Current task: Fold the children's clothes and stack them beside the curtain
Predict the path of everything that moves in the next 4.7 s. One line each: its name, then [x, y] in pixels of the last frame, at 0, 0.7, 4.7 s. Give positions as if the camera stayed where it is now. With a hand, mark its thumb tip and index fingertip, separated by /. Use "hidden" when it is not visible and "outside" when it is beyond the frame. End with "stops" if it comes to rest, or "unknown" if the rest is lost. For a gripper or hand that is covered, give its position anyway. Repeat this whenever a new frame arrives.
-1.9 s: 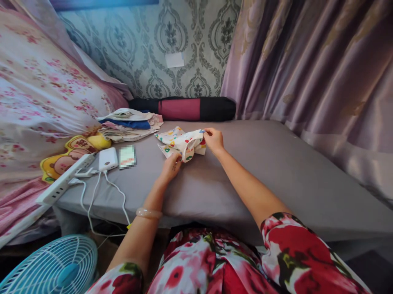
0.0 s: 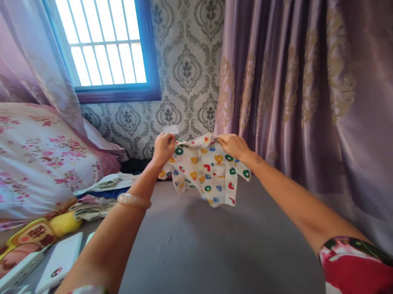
white child's shirt with colorful letters: [204, 170] [199, 176] [202, 233]
left hand: [175, 141]/[177, 143] [167, 146]/[170, 147] [163, 200]/[161, 202]
right hand: [218, 138]/[219, 143] [223, 145]/[223, 144] [237, 196]/[239, 197]

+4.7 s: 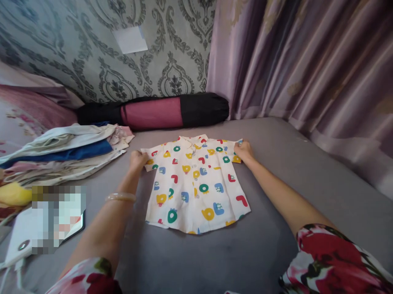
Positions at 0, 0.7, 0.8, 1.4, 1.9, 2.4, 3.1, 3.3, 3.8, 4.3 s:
left hand: [147, 154]/[146, 155] [147, 157]/[140, 158] [147, 164]/[143, 169] [153, 207]/[144, 218] [150, 209]/[146, 215] [150, 212]/[154, 201] [194, 188]/[189, 174] [188, 177]/[183, 166] [184, 160]/[180, 152] [184, 154]/[181, 148]
right hand: [236, 144]/[239, 144] [237, 148]/[241, 150] [240, 153]/[243, 157] [238, 197]/[243, 201] [239, 196]/[244, 200] [239, 200]/[234, 192] [204, 196]/[205, 179] [202, 185]/[205, 170] [201, 159]/[205, 150] [205, 144]/[207, 138]

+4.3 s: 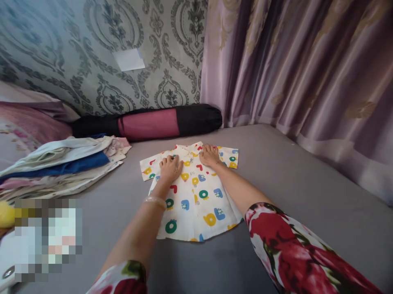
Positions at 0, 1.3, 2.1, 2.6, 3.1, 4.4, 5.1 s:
left hand: [182, 161]/[178, 156] [192, 211]/[188, 192] [226, 168]/[226, 160] [239, 161]/[236, 159] [229, 154]/[230, 154] [195, 155]/[191, 154] [197, 163]/[196, 153]
right hand: [202, 152]/[203, 146] [201, 257]/[192, 229] [232, 190]/[231, 177] [232, 192]/[232, 178] [237, 185]/[234, 184] [225, 211]/[217, 202] [208, 173]/[208, 163]

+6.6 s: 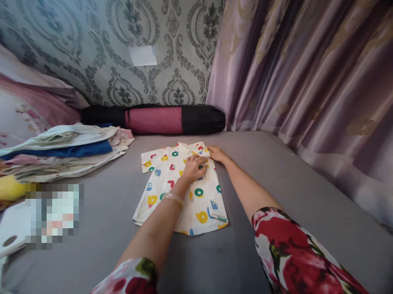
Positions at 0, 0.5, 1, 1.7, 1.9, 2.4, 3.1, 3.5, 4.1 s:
left hand: [206, 167]/[209, 160] [199, 160]/[204, 151] [198, 165]/[195, 147] [179, 181]/[175, 167] [166, 190]/[163, 178] [167, 190]/[164, 181] [162, 188]/[159, 182] [159, 187]/[157, 185] [150, 188]/[148, 187]
right hand: [208, 151]/[205, 147] [207, 149]/[205, 148] [197, 151]/[200, 147] [196, 153]/[199, 147] [193, 152]/[197, 146] [191, 154]/[195, 149] [193, 152]/[197, 147] [181, 153]/[184, 145] [171, 154]/[177, 148]

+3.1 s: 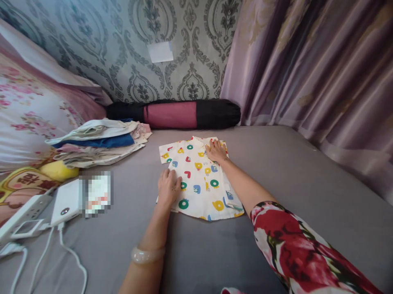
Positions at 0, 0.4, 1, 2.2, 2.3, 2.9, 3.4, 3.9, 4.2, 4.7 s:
white child's shirt with colorful letters: [200, 177] [201, 177] [199, 177] [199, 176] [198, 176] [203, 177] [207, 176] stops
left hand: [179, 178]/[177, 173] [177, 177]/[175, 175] [169, 178]/[167, 176] [166, 182]/[168, 182] [167, 181]/[168, 182] [180, 180]/[179, 180] [181, 176]/[184, 176] [185, 184]/[188, 174] [181, 187]/[189, 175] [197, 184]/[191, 173]
right hand: [207, 146]/[211, 141] [197, 146]/[199, 139] [187, 147]/[191, 142] [168, 152]/[167, 151] [170, 149]/[169, 148] [194, 148]/[191, 144] [202, 155]/[199, 149] [201, 154]/[203, 154] [207, 158]/[207, 154] [185, 155]/[187, 149]

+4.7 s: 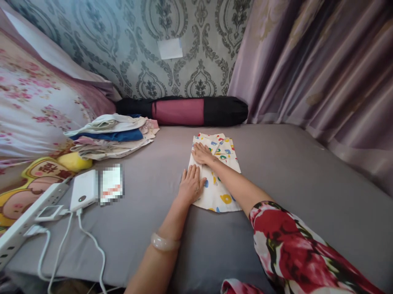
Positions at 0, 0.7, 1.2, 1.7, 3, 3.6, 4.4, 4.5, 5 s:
right hand: [192, 151]/[194, 145] [191, 143]/[191, 139] [211, 141]/[209, 136] [214, 144]/[216, 144] [197, 151]/[195, 150] [196, 146]/[193, 144] [189, 142]/[192, 137] stops

